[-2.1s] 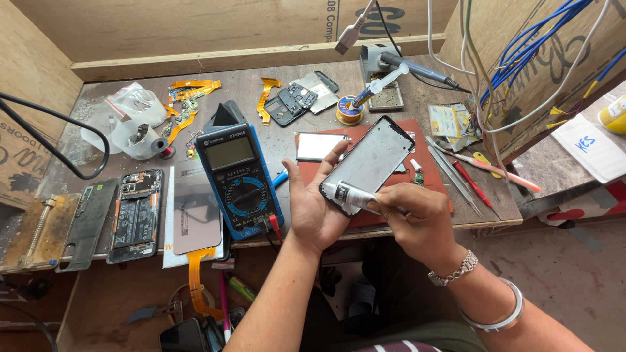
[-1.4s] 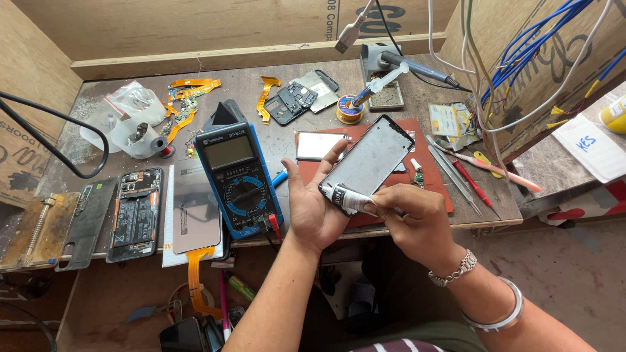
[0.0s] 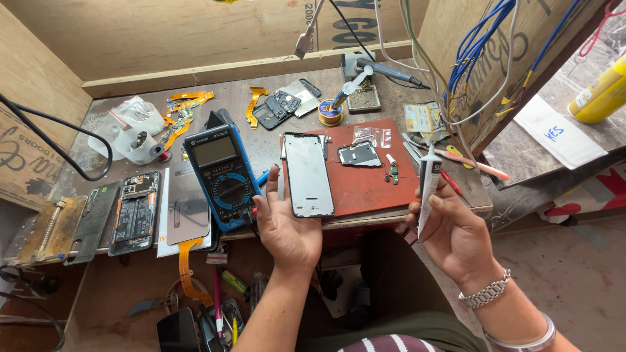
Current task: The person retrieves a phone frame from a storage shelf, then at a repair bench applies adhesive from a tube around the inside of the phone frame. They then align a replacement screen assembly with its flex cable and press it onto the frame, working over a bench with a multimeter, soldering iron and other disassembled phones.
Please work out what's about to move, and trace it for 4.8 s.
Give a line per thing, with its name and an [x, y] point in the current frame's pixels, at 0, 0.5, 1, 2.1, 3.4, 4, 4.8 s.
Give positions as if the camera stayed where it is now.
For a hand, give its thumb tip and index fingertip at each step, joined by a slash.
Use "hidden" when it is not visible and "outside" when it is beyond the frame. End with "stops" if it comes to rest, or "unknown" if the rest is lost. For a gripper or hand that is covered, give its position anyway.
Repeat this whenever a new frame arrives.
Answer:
white and black adhesive tube: [428, 188] [417, 191] [412, 186] [381, 195] [438, 173] [358, 203] [342, 208]
left hand: [253, 198]/[277, 168] [277, 172]/[283, 153] [300, 162]/[285, 155] [380, 212]/[371, 181] [416, 249]/[393, 216] [358, 218]/[355, 198] [355, 221]/[341, 200]
right hand: [437, 199]/[426, 181] [426, 197]/[418, 179] [417, 196]/[412, 175] [386, 212]/[378, 184] [427, 211]/[422, 176] [380, 236]/[371, 188] [393, 156]/[395, 148]

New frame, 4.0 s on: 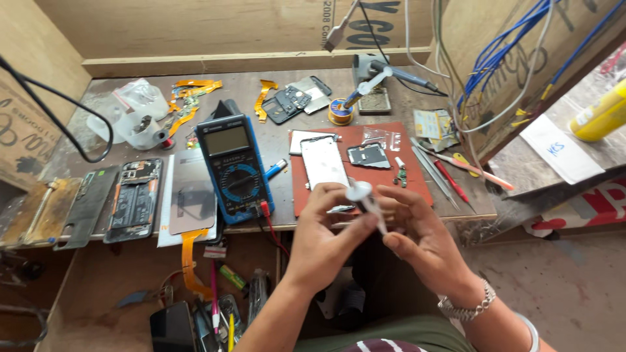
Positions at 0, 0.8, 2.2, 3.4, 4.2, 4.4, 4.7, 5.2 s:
white and black adhesive tube: [369, 203] [350, 208] [356, 214] [351, 220] [399, 220] [438, 178] [451, 170] [439, 173]
small white tube cap: [399, 161] [397, 158] [381, 169] [379, 177] [396, 161] [416, 153] [412, 147] [406, 137]
left hand: [370, 218]/[366, 199] [363, 222]/[348, 200] [373, 229]/[355, 205] [367, 231]/[351, 210] [386, 237]/[382, 215] [345, 229]/[352, 221] [299, 225]/[300, 219] [283, 237]/[285, 231]
right hand: [390, 238]/[382, 189] [398, 160]/[400, 152] [390, 171]/[381, 157] [383, 183]/[376, 172] [400, 248]/[405, 212] [442, 202]/[452, 182] [448, 183]/[461, 164] [446, 172]/[457, 159]

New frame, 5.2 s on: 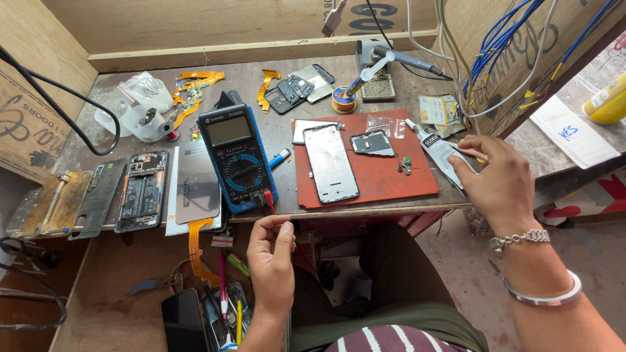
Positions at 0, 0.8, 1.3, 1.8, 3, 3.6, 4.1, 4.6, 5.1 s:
left hand: [288, 226]/[289, 220] [316, 213]/[308, 197] [328, 217]/[319, 208] [327, 224]/[307, 212] [328, 224]/[312, 214] [327, 224]/[312, 214] [327, 223]/[312, 214] [328, 224]/[314, 214] [330, 220]/[313, 205]
right hand: [452, 159]/[464, 145] [395, 171]/[394, 164] [377, 171]/[376, 161] [377, 178]/[377, 167] [376, 177]/[375, 169] [375, 177]/[375, 168] [375, 177]/[375, 168] [375, 177]/[374, 168] [371, 172]/[370, 165]

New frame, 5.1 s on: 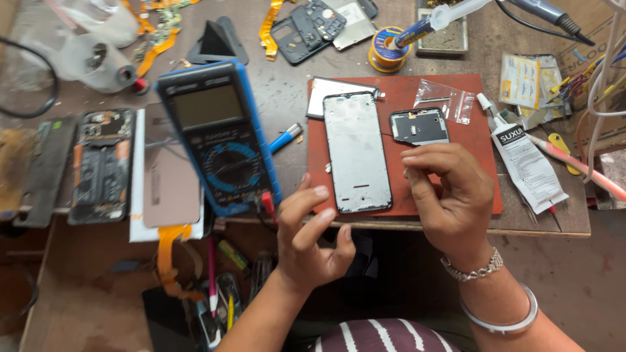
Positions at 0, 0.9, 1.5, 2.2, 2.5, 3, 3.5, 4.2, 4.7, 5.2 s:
silver phone frame with black rim: [357, 153] [357, 153] [357, 153] [357, 153] [357, 153] [357, 153] [357, 144] [355, 134] [354, 140] [336, 166]
replacement screen with orange flex cable: [171, 170] [174, 153] [180, 143] [174, 142] [156, 159] [398, 187] [443, 143] [429, 140] [444, 145] [499, 170]
left hand: [346, 224]/[327, 212] [182, 161]/[121, 136] [205, 161]/[140, 125] [180, 145]/[112, 111] [165, 174]/[76, 138] [402, 216]/[361, 150] [334, 128]/[303, 103] [320, 92]/[314, 89] [291, 89]/[333, 78] [253, 135]/[319, 97]
right hand: [410, 168]/[411, 159] [402, 148]/[401, 141] [402, 148]/[401, 142] [402, 149]/[400, 144] [420, 155]/[422, 145] [413, 191]/[394, 174] [454, 143]/[413, 131] [438, 130]/[424, 141] [461, 136]/[445, 159] [561, 156]/[507, 156]

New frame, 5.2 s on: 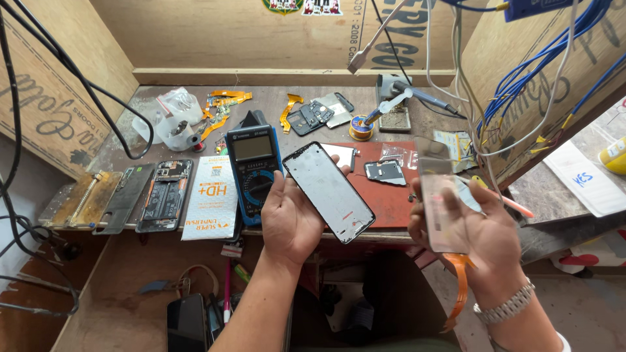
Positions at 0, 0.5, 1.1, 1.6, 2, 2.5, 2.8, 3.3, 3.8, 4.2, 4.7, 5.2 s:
silver phone frame with black rim: [329, 192] [329, 204] [335, 219] [334, 218] [333, 207] [344, 210] [345, 214] [337, 210] [339, 217] [321, 202] [313, 197] [314, 197]
replacement screen with orange flex cable: [442, 198] [524, 188] [520, 161] [537, 180] [448, 254] [422, 245] [438, 236] [539, 203] [530, 196] [532, 255] [539, 257] [519, 250]
left hand: [276, 168]/[318, 149] [284, 179]/[324, 162] [286, 192]/[325, 173] [286, 192]/[325, 174] [285, 185]/[329, 171] [296, 188]/[333, 170] [295, 190]/[335, 171] [285, 190]/[333, 173] [287, 194]/[330, 173] [270, 187]/[310, 164] [261, 185]/[296, 159] [262, 185]/[299, 158]
right hand: [475, 183]/[443, 186] [578, 195]/[513, 162] [534, 193]/[545, 157] [583, 201]/[529, 160] [501, 274]/[412, 216] [465, 262]/[389, 220] [478, 247]/[404, 210] [569, 239]/[551, 165] [502, 232]/[582, 190] [482, 283]/[541, 223] [485, 281]/[541, 226] [466, 276]/[532, 210]

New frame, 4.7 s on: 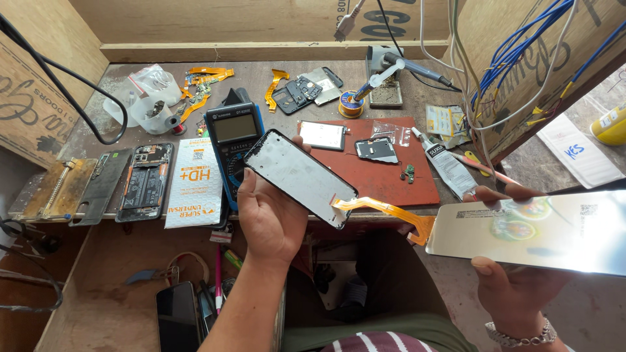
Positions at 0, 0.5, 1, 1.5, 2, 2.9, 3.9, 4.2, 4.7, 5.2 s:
silver phone frame with black rim: [301, 179] [302, 179] [320, 182] [338, 188] [341, 194] [325, 213] [331, 202] [331, 201] [329, 197] [324, 196]
replacement screen with orange flex cable: [533, 232] [513, 225] [479, 212] [425, 195] [384, 184] [344, 194] [342, 179] [342, 181] [338, 178] [333, 173]
left hand: [246, 167]/[283, 139] [248, 168]/[286, 138] [286, 185]/[288, 146] [308, 184]/[310, 151] [317, 184]/[322, 152] [324, 184]/[339, 165] [314, 164]/[331, 150] [315, 165]/[332, 153] [309, 163]/[329, 152] [302, 163]/[319, 152]
right hand: [478, 258]/[535, 200] [460, 254]/[527, 185] [436, 248]/[515, 193] [401, 231]/[459, 172] [374, 227]/[415, 165] [339, 223]/[367, 156] [362, 235]/[378, 199] [365, 228]/[378, 198] [362, 220]/[378, 193] [368, 218]/[382, 194]

